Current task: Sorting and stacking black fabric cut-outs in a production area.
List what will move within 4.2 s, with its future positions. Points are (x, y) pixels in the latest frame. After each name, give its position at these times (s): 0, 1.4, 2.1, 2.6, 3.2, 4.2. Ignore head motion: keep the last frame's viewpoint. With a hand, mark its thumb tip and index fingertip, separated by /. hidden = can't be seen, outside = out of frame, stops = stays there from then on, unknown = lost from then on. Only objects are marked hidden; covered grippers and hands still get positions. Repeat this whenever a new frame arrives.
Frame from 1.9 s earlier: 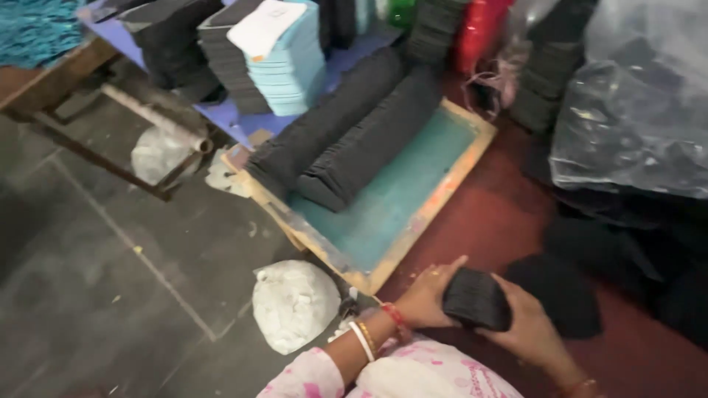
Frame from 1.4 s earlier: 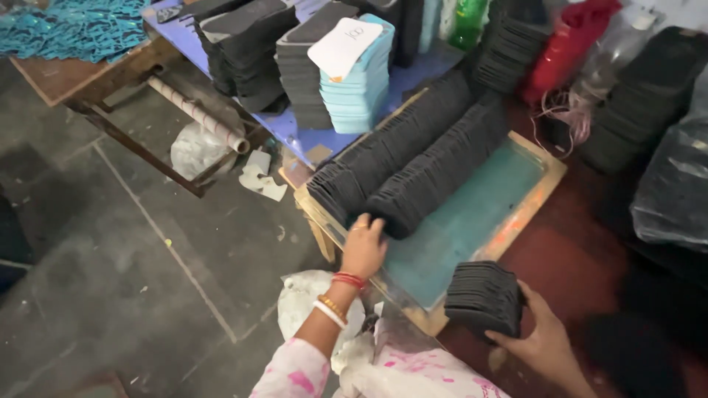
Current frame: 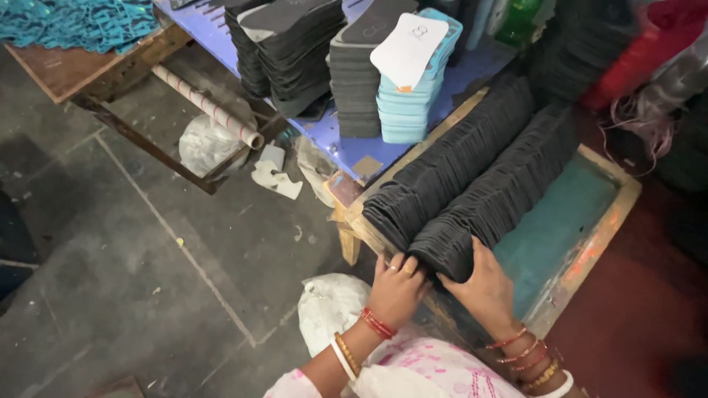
thin stack of black fabric cut-outs: outside outside outside outside (669, 377) (650, 387)
left hand: (429, 287)/(422, 275) (441, 298)/(476, 268) (481, 293)/(490, 250) (550, 330)/(557, 315) (635, 392)/(621, 340) (640, 393)/(653, 356)
right hand: (441, 275)/(476, 236) (561, 319)/(575, 294) outside/(687, 389) outside (690, 389)/outside outside/(679, 371)

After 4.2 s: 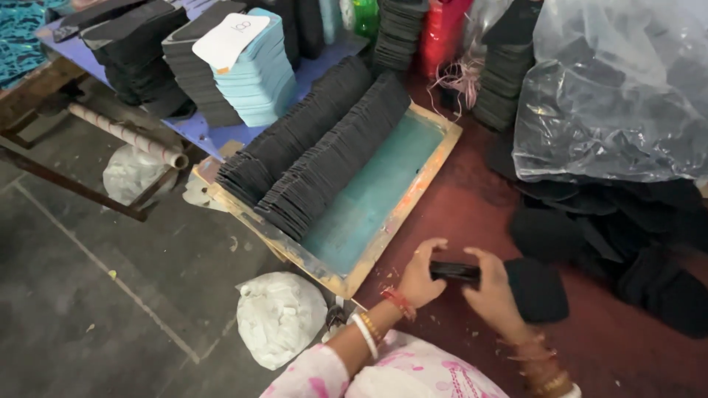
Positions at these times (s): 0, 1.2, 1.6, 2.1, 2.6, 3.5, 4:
thin stack of black fabric cut-outs: (455, 271) (288, 211) (267, 203) (270, 201) (268, 205) (270, 204) (274, 214)
left hand: (441, 275)/(443, 243) (296, 239)/(287, 226) (257, 216)/(248, 196) (259, 211)/(262, 189) (252, 215)/(260, 194) (259, 217)/(258, 195) (301, 223)/(254, 197)
right hand: (467, 282)/(467, 251) (299, 226)/(310, 207) (282, 215)/(284, 202) (290, 224)/(291, 206) (294, 228)/(291, 212) (297, 226)/(299, 209) (397, 276)/(397, 268)

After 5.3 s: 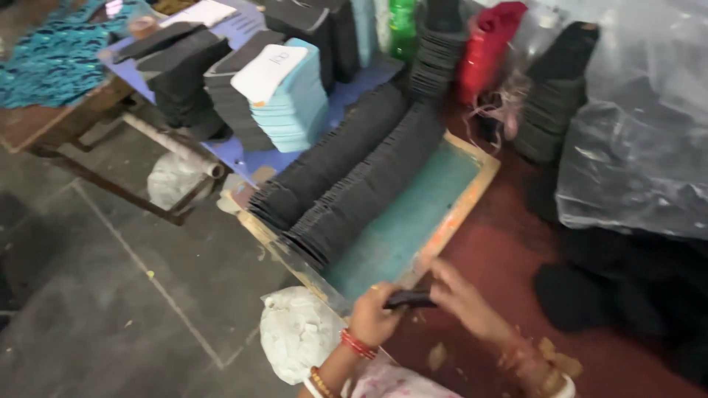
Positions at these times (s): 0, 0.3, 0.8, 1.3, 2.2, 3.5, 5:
small stack of black fabric cut-outs: (410, 300) (399, 283) (407, 294) (413, 303) (379, 256) (458, 149) (458, 149)
left hand: (407, 310)/(405, 289) (390, 296)/(378, 285) unknown
right hand: (437, 289)/(429, 264) (453, 167)/(457, 170) (442, 143)/(450, 145) (410, 184)/(421, 182) (404, 256)/(394, 237) (467, 189)/(477, 165) (480, 298)/(489, 273)

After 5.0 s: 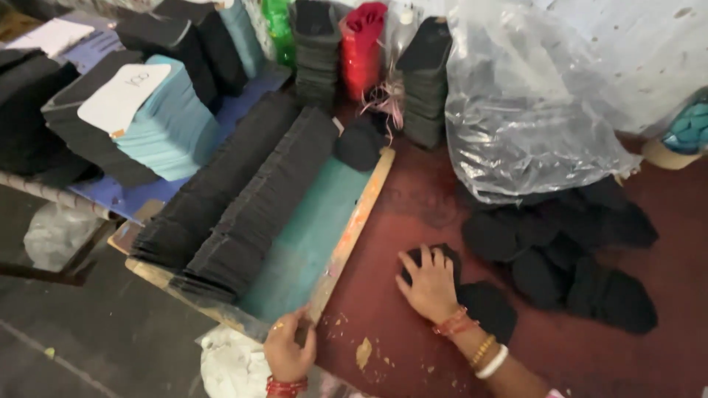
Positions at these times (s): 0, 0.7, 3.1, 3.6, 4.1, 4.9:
bunch of black fabric cut-outs: (434, 269) (408, 293) (386, 299) (388, 301) (390, 304) (419, 286)
left hand: (309, 323)/(306, 308) (314, 321)/(311, 305) (364, 307)/(373, 298) (367, 312)/(374, 303) (377, 319)/(385, 304) (412, 297)/(408, 253)
right hand: (399, 278)/(403, 254) (425, 302)/(438, 276) unknown

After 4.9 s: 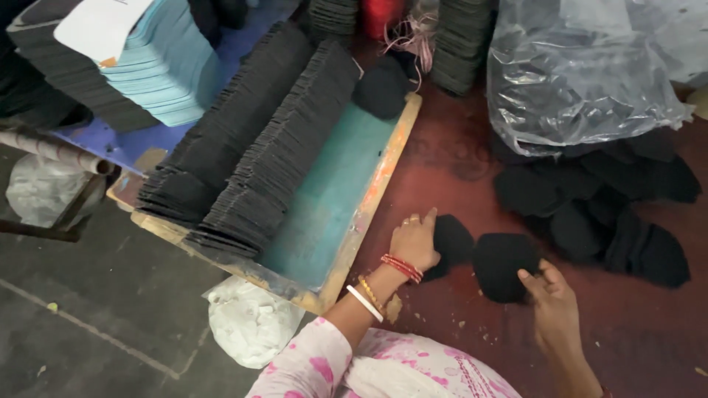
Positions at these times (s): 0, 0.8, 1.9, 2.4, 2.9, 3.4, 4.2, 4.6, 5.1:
bunch of black fabric cut-outs: (446, 245) (381, 225) (412, 242) (422, 236) (439, 250) (420, 246) stops
few black fabric cut-outs: (507, 266) (415, 264) (419, 244) (439, 237) (438, 249) (433, 248) hidden hidden hidden
small bunch of black fabric cut-outs: hidden (517, 271) (517, 271) (517, 271) (517, 271) (512, 271) (418, 251) (416, 249) (394, 243)
single black fabric cut-out: hidden hidden hidden hidden hidden hidden hidden (429, 244) (479, 216)
left hand: (434, 256)/(430, 211) (389, 246)/(389, 223) (403, 265)/(405, 250) (403, 266)/(413, 243) (383, 269)/(377, 245) (403, 274)/(404, 256) (398, 259)/(419, 242) (405, 263)/(425, 249) (389, 257)/(407, 242)
right hand: (524, 274)/(526, 256) (451, 264)/(448, 244) (427, 266)/(428, 246) (475, 246)/(476, 238) (449, 259)/(461, 233) (517, 278)/(540, 238) (477, 241)/(477, 223) (448, 255)/(464, 238) (479, 242)/(499, 239)

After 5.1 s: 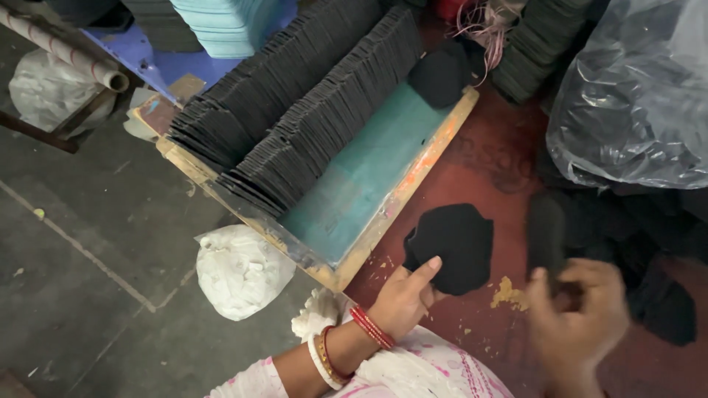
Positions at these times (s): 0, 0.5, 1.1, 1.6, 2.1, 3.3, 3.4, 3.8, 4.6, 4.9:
bunch of black fabric cut-outs: (450, 253) (450, 253) (450, 253) (450, 253) (450, 253) (482, 261) (491, 263) (516, 249) stops
small bunch of black fabric cut-outs: (450, 249) (452, 257) (444, 253) (449, 259) (454, 261) (468, 262) (468, 260) (471, 268) hidden hidden
single black fabric cut-out: (545, 243) (501, 260) (511, 257) (531, 250) hidden hidden hidden hidden hidden hidden
loose bunch of black fabric cut-outs: hidden hidden hidden hidden (580, 220) (580, 220) (580, 220) (580, 225) (507, 298) (487, 286)
left hand: (435, 260)/(454, 249) (434, 264)/(457, 250) (435, 271)/(463, 250) (434, 281)/(467, 253) (412, 278)/(422, 270) (431, 283)/(435, 253) (412, 272)/(406, 242) (411, 274)/(412, 250) (455, 284)/(464, 275) (453, 286)/(456, 271)
right hand: (539, 269)/(563, 272) (509, 274)/(539, 233) (523, 277)/(565, 223) (530, 264)/(541, 249) (487, 269)/(512, 245) (480, 269)/(484, 252) (478, 269)/(493, 250) (563, 256)/(580, 223) (551, 305)/(509, 284) (549, 277)/(531, 257)

